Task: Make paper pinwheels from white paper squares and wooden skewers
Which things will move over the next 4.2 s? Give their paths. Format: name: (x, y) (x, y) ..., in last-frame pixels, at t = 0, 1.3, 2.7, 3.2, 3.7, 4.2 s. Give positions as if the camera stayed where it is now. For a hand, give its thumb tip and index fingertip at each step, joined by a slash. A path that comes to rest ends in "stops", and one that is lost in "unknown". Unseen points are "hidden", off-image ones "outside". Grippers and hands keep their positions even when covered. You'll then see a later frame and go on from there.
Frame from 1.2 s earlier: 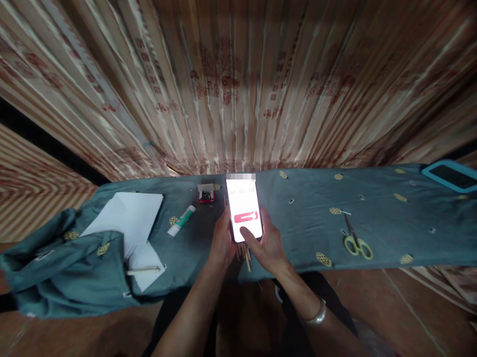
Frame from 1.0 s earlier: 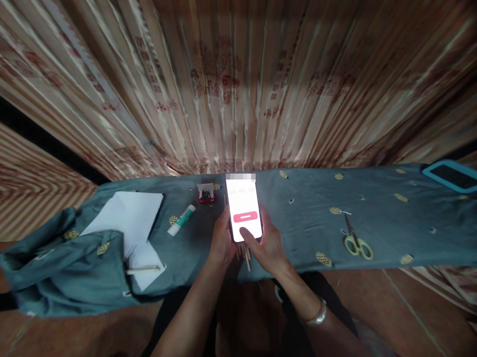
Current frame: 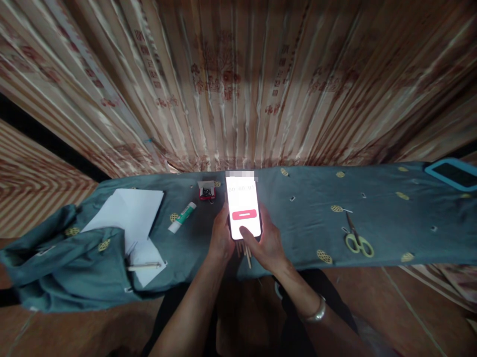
smartphone: (243, 205) (333, 203) hidden (392, 212) stops
bunch of wooden skewers: (244, 250) (244, 250) (244, 250) (239, 226) (229, 225) (226, 226)
left hand: (232, 200)/(240, 199) (240, 211)/(238, 205) (232, 225)/(230, 213) (235, 225)/(227, 210) (248, 271)/(232, 221) (239, 276)/(231, 233)
right hand: (242, 227)/(251, 202) (324, 219)/(344, 201) unknown

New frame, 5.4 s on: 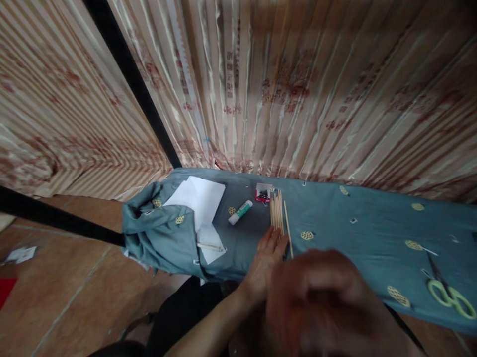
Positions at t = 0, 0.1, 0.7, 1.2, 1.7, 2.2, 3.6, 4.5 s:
bunch of wooden skewers: (278, 217) (278, 217) (278, 217) (278, 217) (278, 217) (277, 224) hidden (256, 219)
white paper square: (204, 199) (204, 199) (204, 200) (205, 196) (234, 206) (198, 195) (275, 208) (316, 249)
right hand: (271, 270)/(249, 272) (254, 235)/(244, 244) (219, 187)/(224, 190) (224, 178)/(223, 182) (268, 194)/(266, 199) (268, 223)/(276, 208) (314, 234)/(319, 212) (337, 271)/(323, 261)

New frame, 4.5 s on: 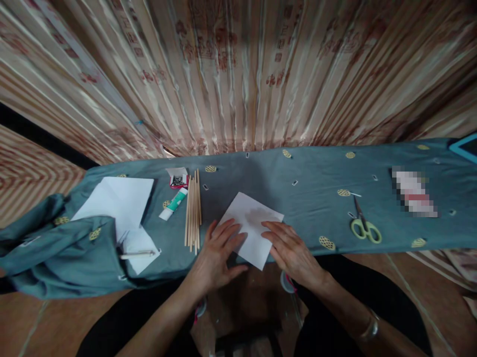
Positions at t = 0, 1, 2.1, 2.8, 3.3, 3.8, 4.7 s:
white paper square: (250, 228) (259, 227) (250, 222) (251, 221) (251, 220) (254, 223) (272, 218)
left hand: (245, 267)/(248, 236) (243, 233)/(248, 223) (256, 265)/(259, 238) (257, 265)/(257, 237) (256, 264)/(257, 236) (228, 275)/(226, 247) (262, 247)/(270, 238)
right hand: (272, 243)/(260, 237) (267, 250)/(257, 245) (270, 222)/(268, 216) (269, 220)/(266, 214) (260, 231)/(263, 209) (298, 230)/(293, 215) (272, 253)/(269, 251)

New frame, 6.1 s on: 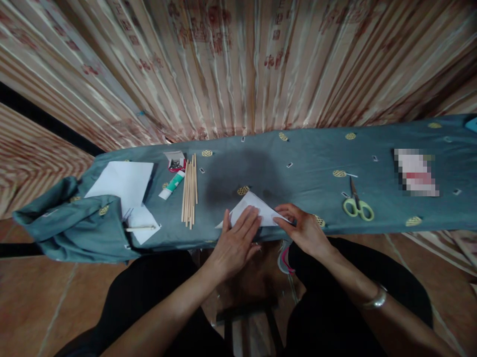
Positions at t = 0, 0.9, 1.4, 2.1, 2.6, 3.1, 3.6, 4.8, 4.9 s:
white paper square: (252, 211) (253, 212) (252, 211) (252, 212) (240, 198) (237, 191) (233, 173) (229, 172) (228, 173)
green-handled scissors: (356, 201) (356, 201) (356, 201) (356, 201) (356, 201) (352, 197) (323, 199) (262, 222) (263, 223)
left hand: (258, 242)/(261, 219) (260, 241)/(260, 214) (260, 243)/(260, 216) (223, 251)/(222, 225) (213, 211)/(222, 210) (224, 201)/(220, 202) (216, 181)/(214, 180) (212, 185)/(211, 184) (212, 185)/(211, 184)
right hand: (276, 217)/(275, 212) (277, 216)/(276, 211) (266, 219)/(267, 202) (281, 217)/(278, 210) (274, 207)/(270, 206) (358, 197)/(362, 198) (325, 206)/(327, 202) (258, 235)/(247, 225) (259, 236)/(248, 225)

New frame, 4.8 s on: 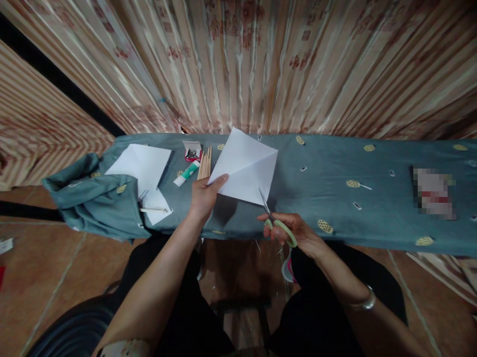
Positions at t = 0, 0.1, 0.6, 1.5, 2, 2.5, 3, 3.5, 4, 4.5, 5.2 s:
white paper square: (244, 167) (244, 167) (245, 166) (244, 167) (247, 170) (252, 174) (256, 178) (256, 180) (256, 178) (248, 183) (270, 176)
green-handled scissors: (272, 219) (272, 220) (272, 219) (271, 218) (271, 218) (272, 217) (273, 217) (273, 216) (273, 217) (327, 191) (298, 190)
left hand: (228, 176)/(226, 176) (228, 176)/(226, 176) (229, 176)/(226, 177) (229, 177)/(227, 179) (231, 178)/(229, 179) (236, 182)/(234, 185) (240, 184)/(237, 187) (241, 185)/(238, 188) (241, 184)/(238, 187) (233, 188)/(229, 190) (261, 200)/(259, 189)
right hand: (269, 230)/(257, 220) (269, 230)/(257, 220) (268, 232)/(258, 220) (264, 231)/(258, 221) (263, 231)/(258, 221) (262, 229)/(261, 221) (260, 227)/(261, 221) (261, 226)/(263, 223) (261, 225)/(265, 224) (302, 200)/(304, 188) (280, 191)/(287, 182)

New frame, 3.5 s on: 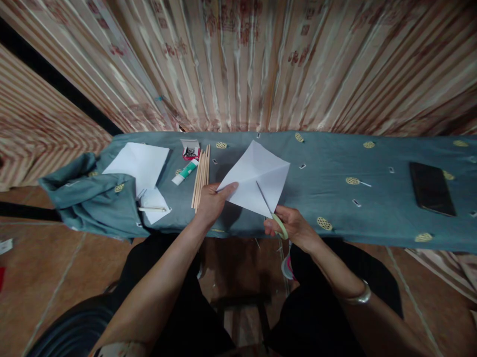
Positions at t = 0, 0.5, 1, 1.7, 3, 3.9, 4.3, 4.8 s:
white paper square: (255, 178) (254, 176) (247, 181) (269, 174) (240, 155) (242, 156) (241, 155) (244, 158)
green-handled scissors: (272, 214) (271, 215) (325, 188) (296, 188) (260, 212) stops
left hand: (239, 184)/(237, 187) (239, 182)/(236, 185) (232, 186)/(228, 188) (260, 198)/(258, 187) (249, 172)/(238, 162) (250, 173)/(237, 161) (249, 171)/(238, 162) (247, 176)/(241, 166)
right hand: (259, 224)/(262, 221) (259, 223)/(263, 222) (301, 197)/(303, 186) (279, 189)/(286, 180) (249, 221)/(249, 224) (250, 220)/(250, 223) stops

